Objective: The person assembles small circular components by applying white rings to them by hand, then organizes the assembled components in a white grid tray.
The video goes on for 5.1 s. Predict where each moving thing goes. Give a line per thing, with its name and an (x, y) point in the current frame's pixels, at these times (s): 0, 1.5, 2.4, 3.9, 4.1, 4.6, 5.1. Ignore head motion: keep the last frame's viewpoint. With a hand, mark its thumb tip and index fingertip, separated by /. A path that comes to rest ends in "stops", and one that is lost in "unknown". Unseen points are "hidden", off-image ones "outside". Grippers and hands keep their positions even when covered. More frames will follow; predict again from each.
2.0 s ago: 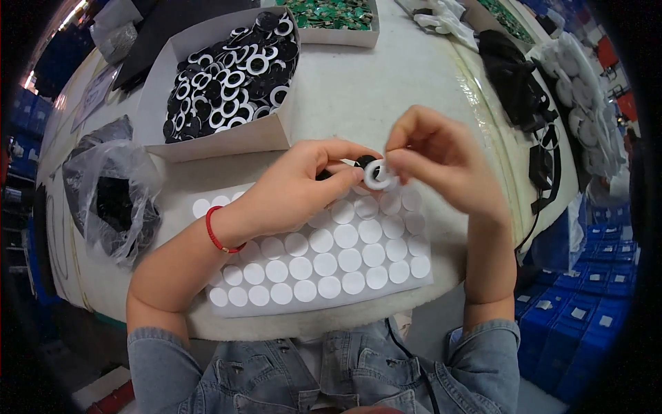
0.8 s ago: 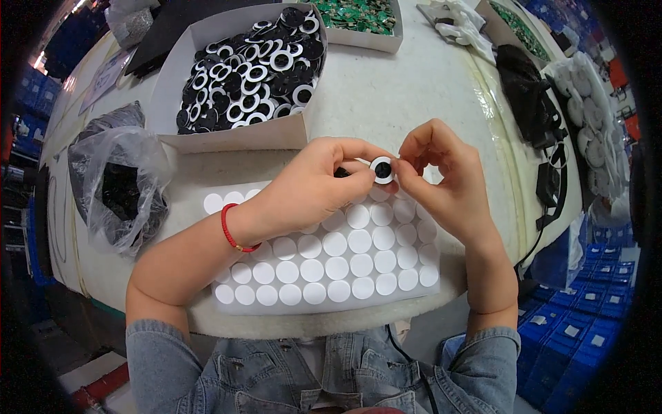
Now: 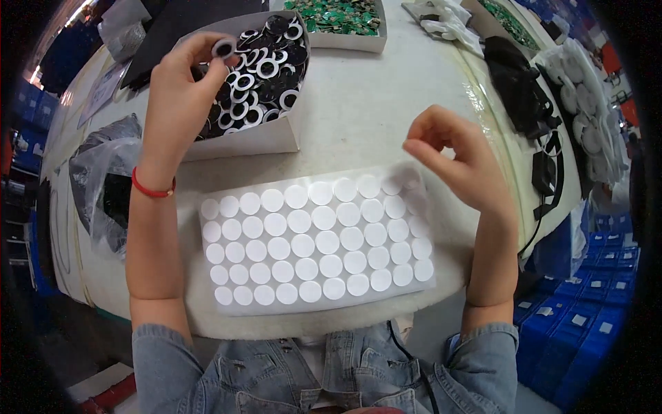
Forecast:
black round plastic disc: (199, 71) (380, 193) (375, 172) hidden hidden hidden hidden
white adhesive ring: hidden (391, 181) (375, 172) hidden hidden hidden hidden
left hand: (219, 52)/(232, 37) (375, 193)/(392, 187) (370, 173)/(385, 168) (283, 73)/(292, 54) (308, 67)/(307, 31) (231, 84)/(246, 60) (205, 84)/(215, 61)
right hand: (411, 147)/(420, 146) (402, 170)/(407, 168) (382, 163)/(396, 159) (405, 122)/(412, 121) (399, 128)/(404, 127) (385, 145)/(392, 145) (395, 144)/(398, 143)

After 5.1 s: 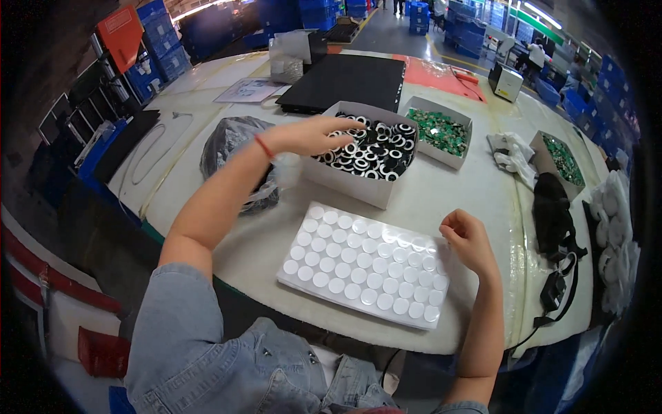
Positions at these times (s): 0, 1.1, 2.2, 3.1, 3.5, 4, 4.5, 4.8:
handful of black plastic discs: hidden hidden hidden (228, 161) (358, 183) (437, 264) (442, 238) (430, 209)
left hand: (352, 140)/(359, 129) (270, 177)/(261, 150) (263, 144)/(256, 141) (239, 151)/(228, 155) (375, 162)/(373, 183) (445, 236)/(453, 250) (452, 217)/(457, 232) (445, 187)/(444, 201)
right hand: (444, 228)/(446, 229) (443, 231)/(446, 232) (443, 229)/(445, 231) (441, 234)/(443, 235) (445, 220)/(449, 215) (425, 245)/(429, 235) (441, 238)/(450, 216) (469, 204)/(443, 210)

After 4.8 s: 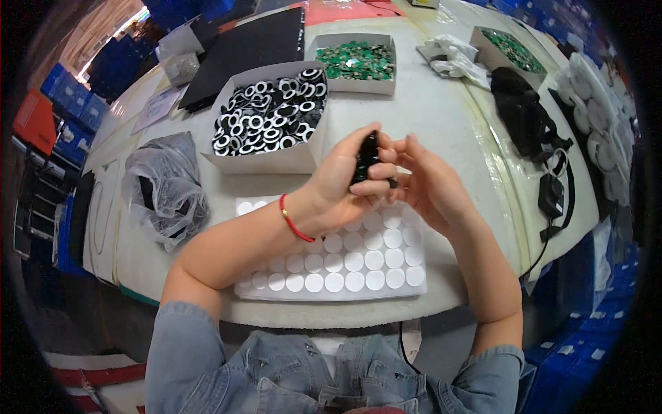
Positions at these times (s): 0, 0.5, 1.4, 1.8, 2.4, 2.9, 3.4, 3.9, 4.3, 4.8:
handful of black plastic discs: (366, 158) (333, 182) (330, 217) (324, 201) (328, 204) (330, 208) (334, 209) (337, 213) (333, 205) (332, 204)
black round plastic disc: hidden hidden (358, 193) (348, 176) (350, 182) (352, 185) (356, 188) (362, 195) (364, 202) (360, 201)
white adhesive ring: hidden hidden hidden (374, 204) (374, 206) (385, 214) (416, 201) (365, 199) stops
left hand: (377, 125)/(380, 143) (340, 144)/(346, 159) (349, 190)/(362, 204) (336, 169)/(358, 180) (340, 174)/(358, 189) (342, 175)/(360, 192) (346, 178)/(364, 194) (350, 180)/(364, 215) (359, 204)/(372, 209) (356, 203)/(366, 209)
right hand: (416, 135)/(386, 153) (367, 194)/(368, 190) (376, 213)/(374, 210) (383, 200)/(381, 194) (383, 203)/(385, 198) (400, 210)/(401, 205) (420, 185)/(423, 187) (375, 192)/(385, 173) (371, 193)/(385, 178) (371, 195)/(384, 181)

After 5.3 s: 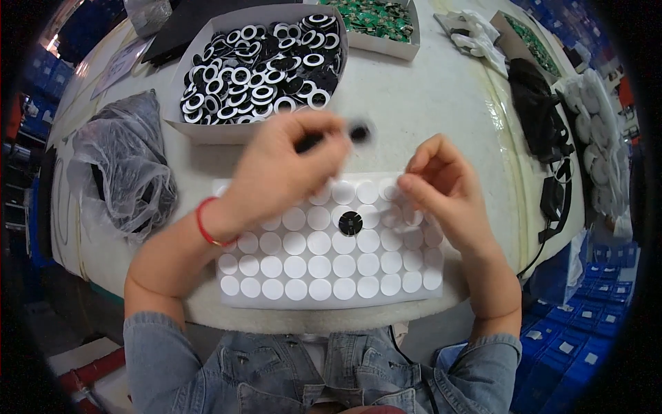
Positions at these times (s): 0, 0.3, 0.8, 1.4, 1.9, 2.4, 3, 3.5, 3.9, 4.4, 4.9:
handful of black plastic discs: (308, 142) (231, 78) (335, 188) (328, 194) (332, 190) (337, 202) (346, 198) (347, 204) (348, 207) (213, 66) (336, 204)
black round plastic disc: (351, 223) (351, 223) (381, 189) (381, 187) (383, 190) (385, 201) (388, 203) (386, 210) (387, 213) hidden hidden
white adhesive ring: hidden hidden hidden (391, 216) (405, 219) (385, 202) (389, 203) (386, 210) (387, 213) hidden hidden
left hand: (347, 145)/(349, 154) (264, 60)/(262, 44) (373, 203)/(377, 187) (371, 178)/(370, 201) (371, 179)/(372, 197) (379, 184)/(382, 210) (382, 207)/(386, 209) (375, 220)/(378, 218) (375, 221)/(377, 217) (248, 42)/(249, 35) (369, 157)/(380, 199)
right hand: (402, 183)/(418, 172) (370, 221)/(371, 200) (398, 190)/(401, 190) (399, 213)/(400, 205) (418, 212)/(422, 209) (394, 199)/(409, 190) (398, 197)/(414, 190) (399, 207)/(412, 194) (383, 228)/(396, 202) (392, 190)/(396, 184) (375, 183)/(378, 176)

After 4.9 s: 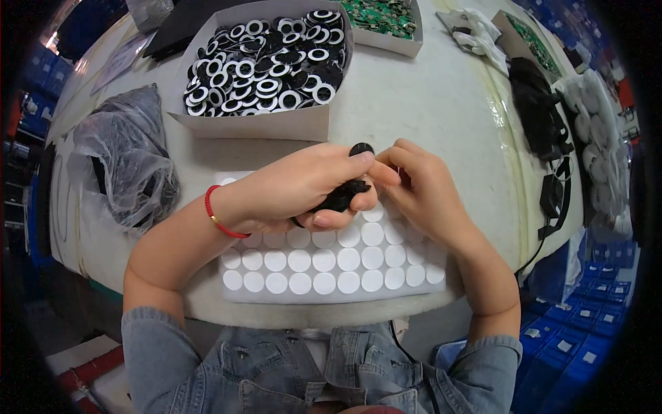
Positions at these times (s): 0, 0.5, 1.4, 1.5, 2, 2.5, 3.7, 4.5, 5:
handful of black plastic discs: (340, 196) (342, 180) (330, 157) (332, 157) (329, 157) (337, 163) (339, 162) (330, 193) (351, 196)
black round plastic disc: (362, 153) (377, 158) (366, 134) (368, 135) (370, 144) (376, 152) (378, 160) hidden hidden
white adhesive ring: hidden hidden (371, 186) (371, 186) (372, 190) (420, 154) (378, 160) hidden hidden
white adhesive ring: hidden hidden hidden hidden hidden hidden hidden (372, 209) (414, 207)
left hand: (374, 150)/(384, 192) (383, 170)/(387, 194) (358, 123)/(378, 139) (359, 124)/(379, 141) (365, 132)/(375, 159) (372, 138)/(385, 164) (370, 165)/(378, 175) (359, 152)/(383, 165) (379, 166)/(393, 185)
right hand: (378, 177)/(381, 170) (409, 165)/(405, 161) (380, 187)/(376, 177) (379, 185)/(376, 176) (390, 186)/(388, 180) (427, 155)/(432, 150) (381, 170)/(400, 150) (382, 205)/(382, 194) (424, 192)/(428, 189)

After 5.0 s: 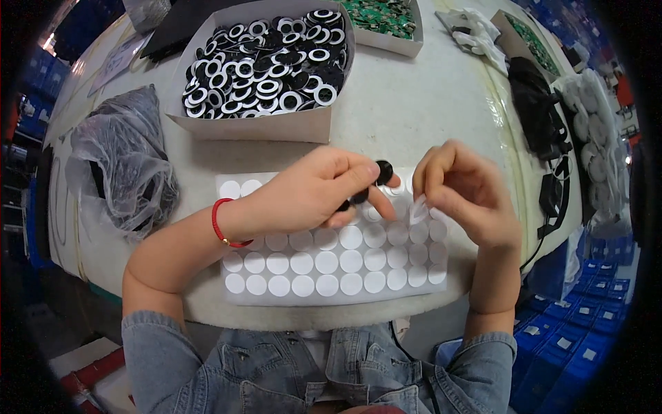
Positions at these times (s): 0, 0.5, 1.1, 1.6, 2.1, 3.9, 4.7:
handful of black plastic discs: (354, 199) (361, 201) (341, 180) (324, 157) (253, 118) (318, 167) (298, 157)
black round plastic disc: (381, 172) (393, 183) (386, 175) (375, 146) hidden hidden hidden
white adhesive ring: (418, 210) (394, 182) (386, 175) (375, 146) hidden hidden hidden
left hand: (382, 169)/(395, 187) (391, 173)/(394, 209) (382, 175)/(395, 195) (359, 150)/(363, 160) (265, 38)/(319, 57) (351, 127)/(381, 118) (326, 100)/(346, 102)
right hand: (428, 195)/(431, 192) (401, 175)/(416, 175) (401, 170)/(411, 162) (396, 180)/(416, 164) (383, 203)/(385, 195) (396, 113)/(370, 112) (419, 57)/(420, 57)

